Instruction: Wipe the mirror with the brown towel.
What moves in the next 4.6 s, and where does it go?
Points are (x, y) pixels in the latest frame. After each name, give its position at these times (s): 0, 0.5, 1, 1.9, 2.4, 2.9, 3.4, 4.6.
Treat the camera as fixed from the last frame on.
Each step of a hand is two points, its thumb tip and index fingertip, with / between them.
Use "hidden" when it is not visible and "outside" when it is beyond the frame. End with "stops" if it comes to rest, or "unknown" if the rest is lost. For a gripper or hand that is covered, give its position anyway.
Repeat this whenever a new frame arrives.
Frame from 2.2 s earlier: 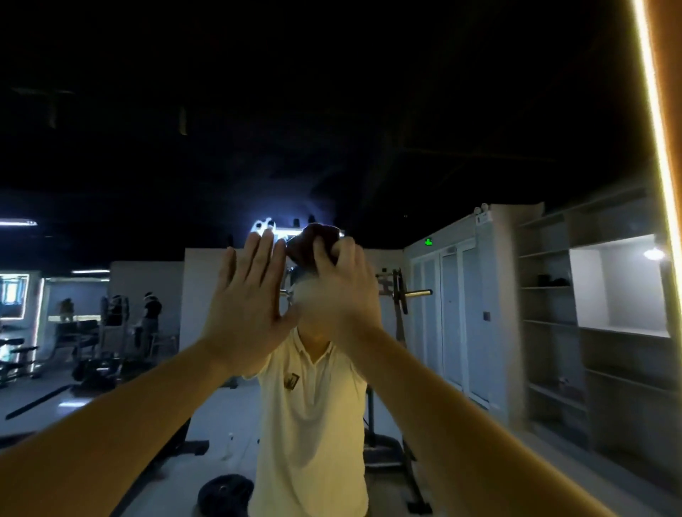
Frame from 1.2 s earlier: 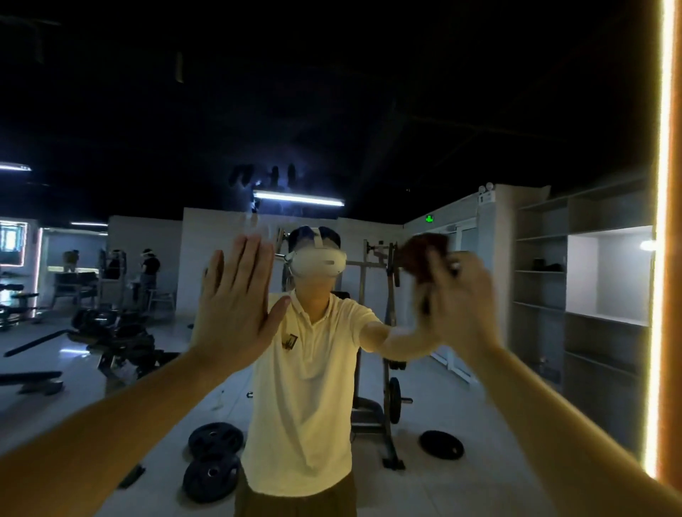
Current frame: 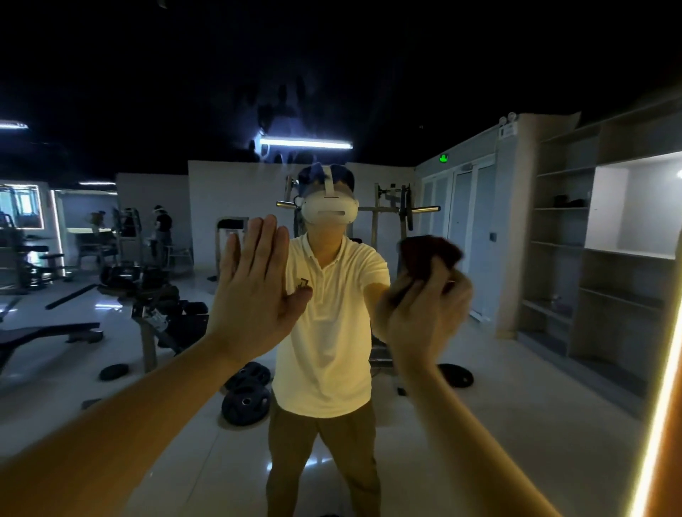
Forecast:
brown towel: (428, 257) (422, 313) (369, 346) (340, 411) (433, 319) (362, 279) (266, 248) (293, 115)
left hand: (304, 284)/(275, 228) (320, 348)/(291, 297) (321, 353)/(290, 298) (297, 450)/(267, 364) (302, 447)/(270, 364) (252, 402)/(253, 340) (216, 203)/(186, 148) (214, 202)/(189, 137)
right hand: (413, 279)/(436, 260) (438, 349)/(437, 321) (360, 374)/(376, 353) (340, 440)/(345, 418) (430, 343)/(448, 318) (376, 306)/(368, 278) (289, 281)/(273, 241) (290, 146)/(301, 105)

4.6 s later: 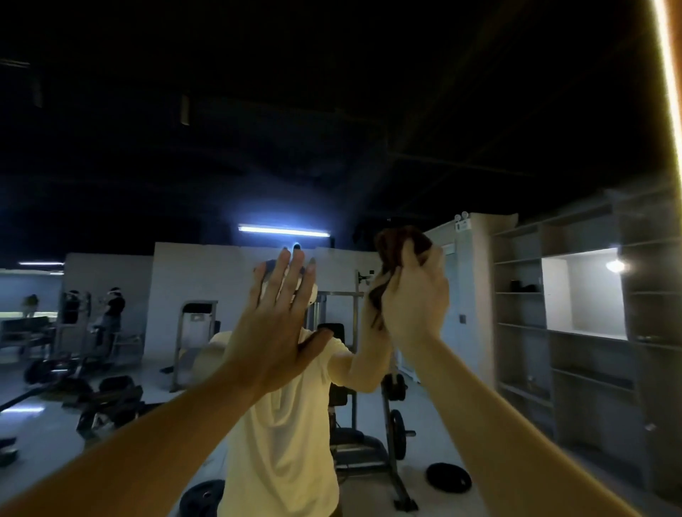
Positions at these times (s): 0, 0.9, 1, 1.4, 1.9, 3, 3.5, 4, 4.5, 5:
brown towel: (401, 248) (324, 245) (337, 252) (446, 181) (369, 202) (295, 141) (440, 197) (361, 244) (276, 282) (416, 287)
left hand: (331, 324)/(308, 264) (325, 325)/(302, 266) (323, 324)/(300, 265) (291, 303)/(274, 244) (264, 249)/(235, 192) (265, 254)/(236, 198) (266, 254)/(234, 198) (254, 275)/(230, 220) (223, 352)/(203, 296) (245, 373)/(213, 315)
right hand: (399, 274)/(406, 240) (332, 282)/(333, 242) (354, 281)/(349, 244) (443, 204)/(458, 184) (377, 223)/(372, 189) (289, 166)/(298, 131) (431, 217)/(450, 197) (351, 265)/(354, 259) (267, 324)/(281, 275) (404, 297)/(415, 294)

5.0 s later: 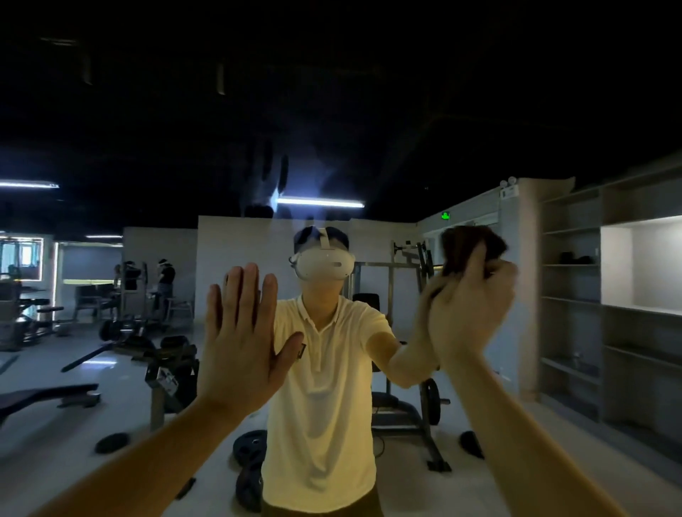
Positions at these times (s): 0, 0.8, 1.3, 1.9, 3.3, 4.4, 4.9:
brown towel: (471, 248) (457, 291) (433, 349) (311, 410) (402, 488) (202, 401) (385, 267)
left hand: (296, 331)/(263, 274) (298, 338)/(262, 277) (303, 424)/(262, 346) (293, 472)/(263, 353) outside/(224, 432) (207, 440)/(178, 324) (206, 444)/(180, 324)
right hand: (458, 259)/(469, 255) (437, 318)/(469, 287) (432, 380)/(440, 348) (332, 450)/(320, 412) outside/(419, 496) (207, 452)/(195, 404) (375, 291)/(396, 259)

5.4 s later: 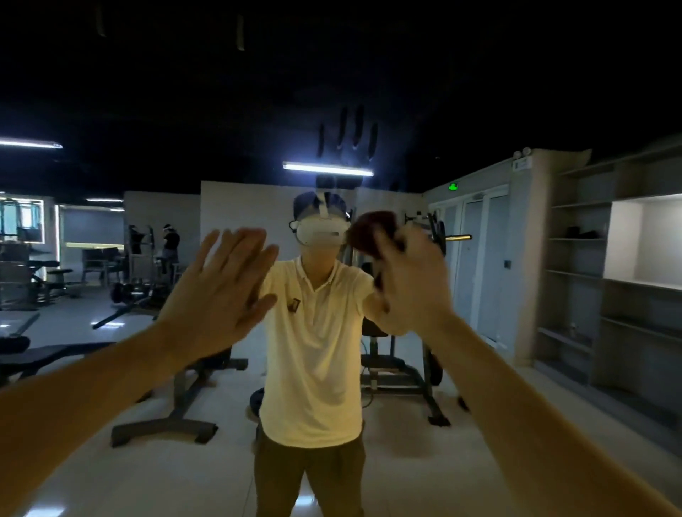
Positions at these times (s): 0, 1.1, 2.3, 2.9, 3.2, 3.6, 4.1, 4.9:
brown towel: (374, 233) (388, 142) (379, 87) (308, 88) (364, 76) (263, 143) (253, 101) (260, 231)
left hand: (274, 298)/(267, 246) (293, 211)/(265, 150) (294, 212)/(264, 153) (292, 214)/(266, 155) (246, 203)/(228, 141) (210, 185)/(171, 120) (206, 198)/(172, 137) (204, 205)/(173, 141)
right hand: (378, 253)/(370, 241) (374, 170)/(396, 138) (374, 116)/(390, 81) (319, 118)/(318, 86) (377, 99)/(374, 55) (280, 173)/(268, 131) (261, 136)/(258, 94) (275, 268)/(259, 223)

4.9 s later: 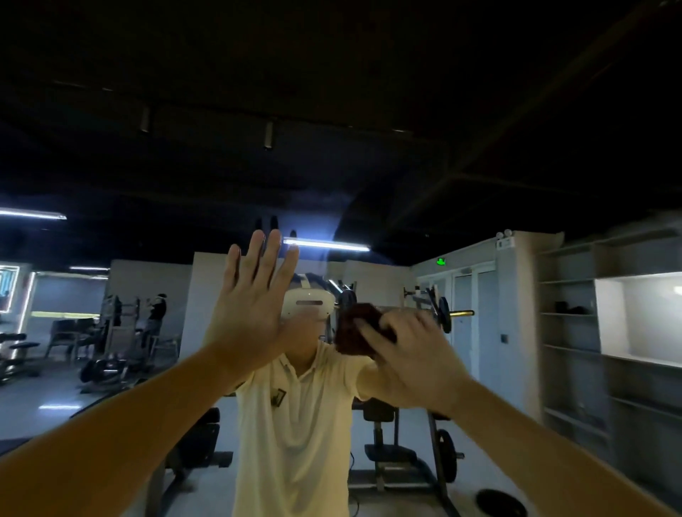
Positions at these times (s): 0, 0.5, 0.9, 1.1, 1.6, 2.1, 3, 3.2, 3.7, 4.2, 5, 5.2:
brown towel: (360, 329) (344, 291) (457, 275) (362, 304) (509, 320) (321, 359) (296, 437) (431, 407) (339, 464) (506, 469) outside outside
left hand: (314, 306)/(290, 245) (314, 307)/(292, 245) (322, 388)/(290, 309) (323, 392)/(288, 309) (327, 392)/(286, 310) (331, 400)/(286, 313) (284, 464)/(268, 391) (300, 464)/(271, 397) (304, 466)/(272, 398) (300, 485)/(267, 409) outside/(258, 494) outside/(258, 495)
right hand: (373, 369)/(363, 322) (342, 337)/(350, 286) (450, 301)/(469, 264) (351, 341)/(366, 300) (501, 346)/(524, 317) (324, 395)/(327, 358) (317, 485)/(309, 442) (445, 450)/(447, 410) (326, 511)/(344, 462) (509, 507)/(523, 472) outside outside

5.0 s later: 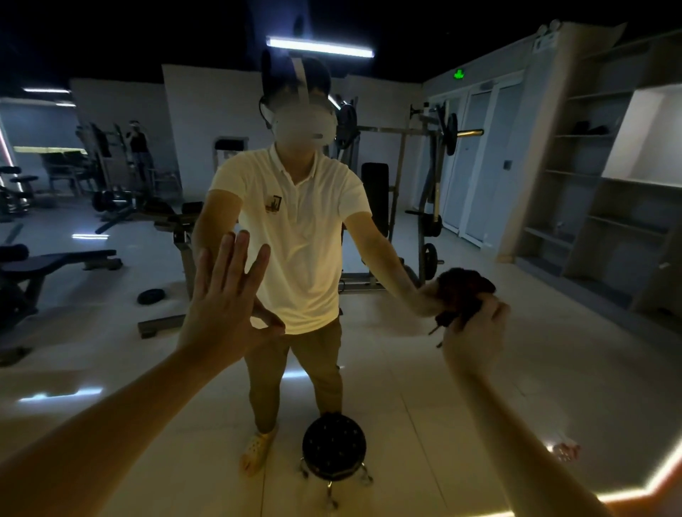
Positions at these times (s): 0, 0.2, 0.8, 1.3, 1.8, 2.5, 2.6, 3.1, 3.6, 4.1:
brown towel: (462, 293) (404, 311) (385, 168) (298, 150) (234, 140) (272, 0) outside outside outside outside
left hand: (287, 324)/(259, 247) (287, 324)/(260, 248) (232, 290)/(227, 226) (180, 131)/(126, 44) (182, 127)/(129, 48) (153, 123)/(109, 30) (134, 73)/outside (144, 34)/outside stops
right hand: (461, 319)/(474, 299) (394, 335)/(416, 317) (375, 197)/(395, 160) (305, 175)/(287, 157) (244, 169)/(238, 148) (298, 45)/outside outside outside (199, 54)/outside (158, 29)/outside

